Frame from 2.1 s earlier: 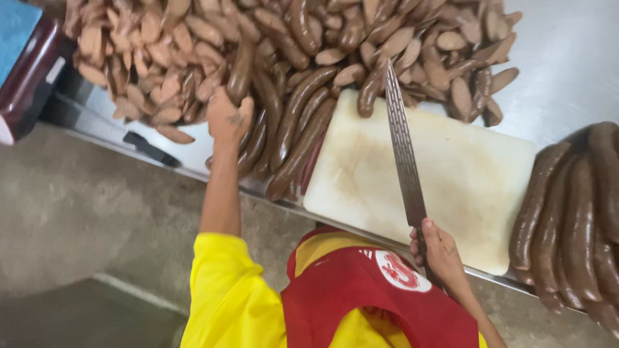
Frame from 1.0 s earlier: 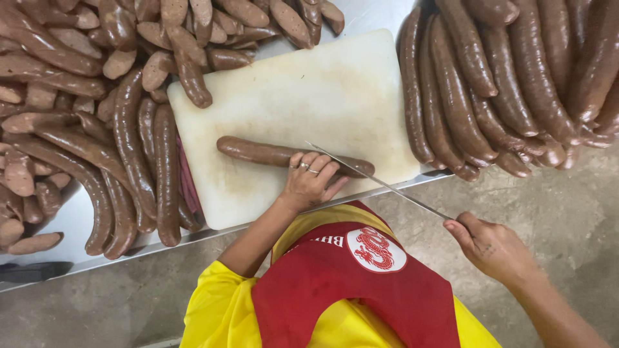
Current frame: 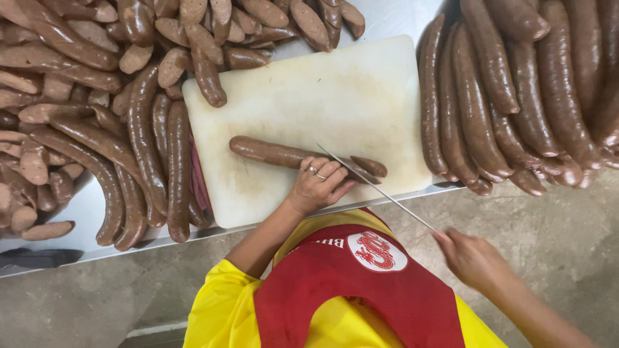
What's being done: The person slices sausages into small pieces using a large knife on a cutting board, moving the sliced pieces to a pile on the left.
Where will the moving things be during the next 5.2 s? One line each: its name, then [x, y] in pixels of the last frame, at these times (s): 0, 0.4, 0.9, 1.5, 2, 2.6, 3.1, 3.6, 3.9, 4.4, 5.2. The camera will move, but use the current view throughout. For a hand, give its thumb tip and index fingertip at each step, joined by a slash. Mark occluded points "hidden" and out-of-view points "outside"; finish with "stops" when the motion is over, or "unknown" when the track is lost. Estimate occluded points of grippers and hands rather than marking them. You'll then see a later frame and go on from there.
large knife with wooden handle: [387, 196] [358, 170] [324, 149] [342, 172] [380, 203] [339, 170] [289, 141] [351, 190] [286, 138] [331, 183] [406, 206]
brown sausage: [305, 159] [310, 161] [307, 159] [316, 160] [321, 161] [328, 160] [328, 154] [332, 154] [334, 154] [336, 156] [322, 161]
left hand: [352, 182]/[347, 172] [338, 177]/[334, 172] [337, 178]/[333, 171] [329, 178]/[324, 171] [317, 178]/[315, 171] [306, 173]/[305, 167] [306, 172]/[303, 166] [294, 169]/[291, 159] [294, 169]/[292, 160] [287, 167]/[279, 155] [314, 145]/[312, 138]
right hand: [432, 232]/[442, 239] [411, 209]/[421, 216] [375, 188]/[386, 198] [392, 207]/[401, 213] [440, 246]/[455, 255] [390, 210]/[398, 210] [340, 179]/[357, 186] [397, 228]/[413, 239] [335, 176]/[347, 185] [378, 219]/[388, 227] [438, 245]/[434, 272]

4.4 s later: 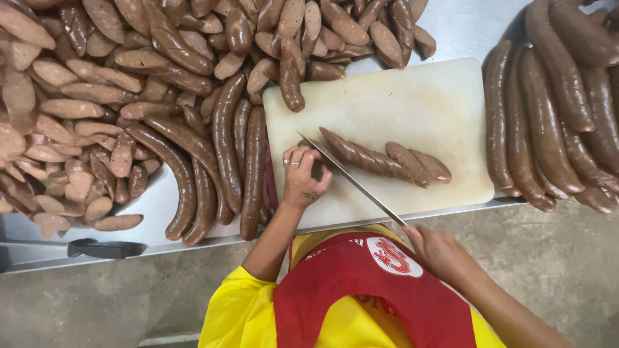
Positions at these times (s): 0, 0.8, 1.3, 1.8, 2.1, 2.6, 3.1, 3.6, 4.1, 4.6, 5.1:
large knife with wooden handle: [363, 189] [436, 219] [426, 232] [410, 240] [408, 239] [410, 237] [406, 234] [405, 233] [418, 228] [417, 226] [465, 228]
brown sausage: [372, 161] [359, 164] [356, 157] [358, 153] [357, 153] [357, 153] [357, 152] [358, 149] [360, 148] [355, 150] [360, 157]
left hand: [323, 169]/[318, 156] [353, 149]/[352, 142] [383, 153]/[380, 146] [385, 145]/[381, 138] [384, 145]/[382, 136] [384, 144]/[385, 137] [382, 142]/[385, 139] [383, 137]/[385, 133] [385, 147]/[388, 138] [383, 144]/[387, 139] [416, 206]/[413, 205]
right hand: [408, 228]/[417, 237] [468, 261]/[462, 289] [464, 287]/[446, 300] [448, 295]/[427, 313] [447, 292]/[426, 311] [447, 288]/[432, 299] [438, 289]/[431, 291] [437, 298]/[429, 295] [439, 287]/[423, 298] [439, 281]/[421, 291] [477, 284]/[454, 300]

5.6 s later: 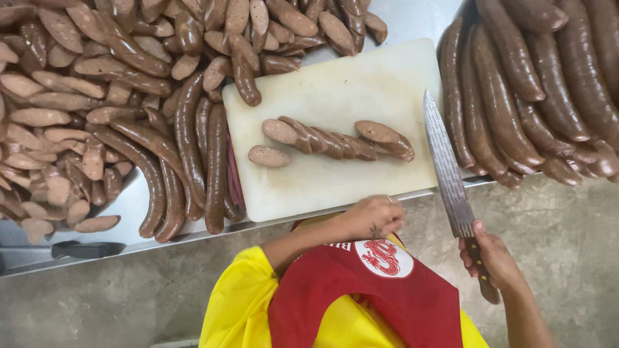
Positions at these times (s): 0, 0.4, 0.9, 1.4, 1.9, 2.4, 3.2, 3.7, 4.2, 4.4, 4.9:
large knife with wooden handle: [453, 189] [441, 185] [440, 189] [446, 213] [442, 214] [453, 214] [435, 208] [427, 209] [432, 214] [438, 211] [460, 179]
brown sausage: [334, 144] [332, 143] [317, 152] [316, 156] stops
left hand: [393, 228]/[404, 219] [342, 152]/[347, 125] [313, 191]/[316, 156] [318, 249]/[327, 236] [319, 186]/[320, 177] [329, 172]/[328, 160] [327, 171]/[326, 159] [330, 170]/[333, 160] [332, 171]/[336, 160] [330, 181]/[329, 171] [251, 274]/[255, 257]
right hand: [478, 221]/[463, 247] [467, 214]/[455, 241] [466, 217]/[452, 244] [475, 241]/[475, 252] [473, 250]/[501, 252] [491, 245]/[532, 254] [464, 237]/[484, 235] [456, 239]/[475, 239] [462, 245]/[480, 243] [470, 245]/[485, 245] [472, 231]/[476, 230]

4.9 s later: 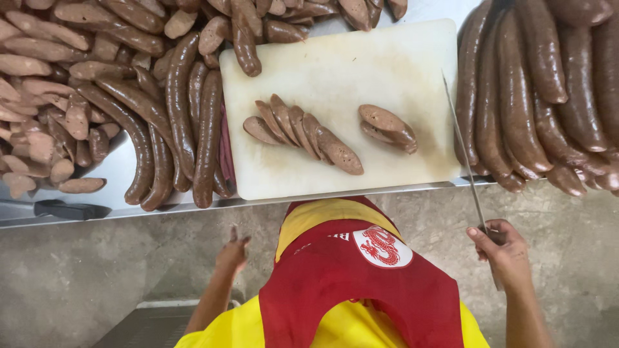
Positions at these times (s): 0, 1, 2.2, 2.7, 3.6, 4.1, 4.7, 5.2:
large knife with wooden handle: [470, 176] [348, 174] [385, 81] [330, 119] [432, 192] [378, 155] [427, 205] [359, 143]
brown sausage: [317, 136] [305, 135] outside hidden hidden hidden hidden hidden
brown sausage: [208, 138] [208, 138] [208, 138] [207, 127] [326, 131] [319, 136] stops
left hand: [244, 250]/[249, 233] [310, 131]/[251, 119] outside [194, 152]/[173, 133] [369, 160]/[369, 149] [364, 161]/[360, 154] [356, 158]/[350, 148] [352, 155]/[349, 147]
right hand: [474, 230]/[478, 230] [376, 194]/[377, 210] [397, 143]/[411, 150] [356, 184]/[360, 181] [483, 239]/[484, 247] [426, 195]/[429, 200] [491, 257]/[502, 269] [407, 189]/[411, 197]

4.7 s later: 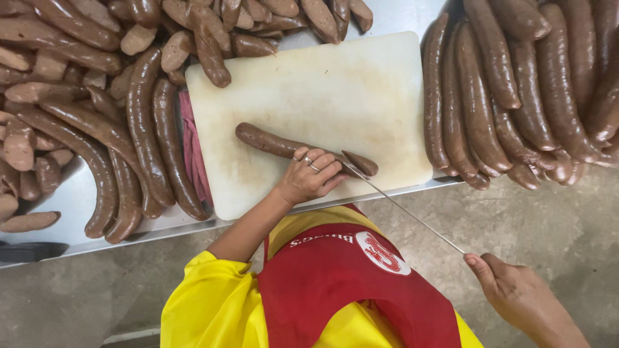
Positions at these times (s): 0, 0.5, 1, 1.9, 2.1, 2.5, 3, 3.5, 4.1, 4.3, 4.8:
large knife with wooden handle: [411, 215] [343, 159] [398, 211] [347, 171] [347, 163] [367, 188] [360, 188] [301, 138] [303, 152] [288, 145] [398, 179]
brown sausage: [302, 152] [302, 149] [306, 153] [314, 153] [326, 153] [327, 151] [323, 151] [327, 146] [328, 151] [319, 149] [315, 143]
left hand: [344, 176]/[339, 168] [341, 174]/[338, 166] [333, 176]/[331, 168] [321, 169]/[320, 164] [318, 166]/[319, 161] [317, 164]/[313, 156] [293, 159]/[292, 149] [292, 158]/[292, 148] [288, 157]/[284, 146] [275, 157]/[274, 147] [274, 105]/[278, 97]
right hand: [473, 260]/[481, 269] [393, 201]/[395, 208] [451, 250]/[460, 260] [389, 207]/[395, 215] [393, 201]/[399, 204] [410, 220]/[418, 232] [408, 228]/[422, 238] [345, 177]/[354, 190] [344, 189]/[354, 205] [333, 177]/[346, 197] [417, 200]/[402, 233]

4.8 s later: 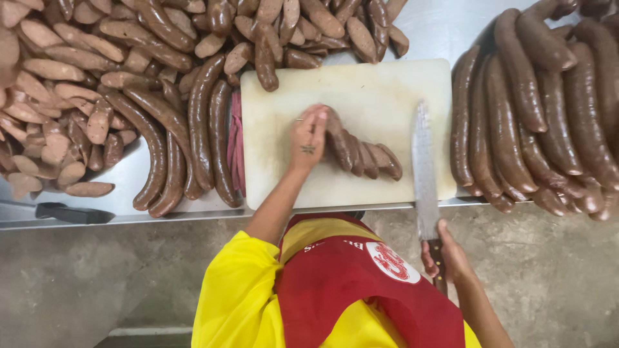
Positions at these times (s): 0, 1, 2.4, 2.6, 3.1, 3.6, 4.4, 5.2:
large knife with wooden handle: [427, 198] [369, 30] [448, 145] [462, 162] [439, 228] [395, 195] [433, 234] [426, 229]
curved brown sausage: [198, 121] [198, 121] [298, 105] [357, 179] [345, 165] [341, 169] [331, 162] [332, 163]
left hand: [319, 115]/[322, 109] outside [306, 157]/[279, 132] [360, 191]/[350, 163] [385, 201]/[387, 194] [385, 198]/[385, 192] [366, 191]/[364, 182] [354, 190]/[355, 179]
right hand: [445, 220]/[428, 251] [396, 61]/[376, 109] [457, 203]/[429, 219] [478, 223]/[449, 238] [496, 274]/[504, 283] [445, 227]/[450, 237] [497, 287]/[511, 296] [480, 272]/[495, 286]

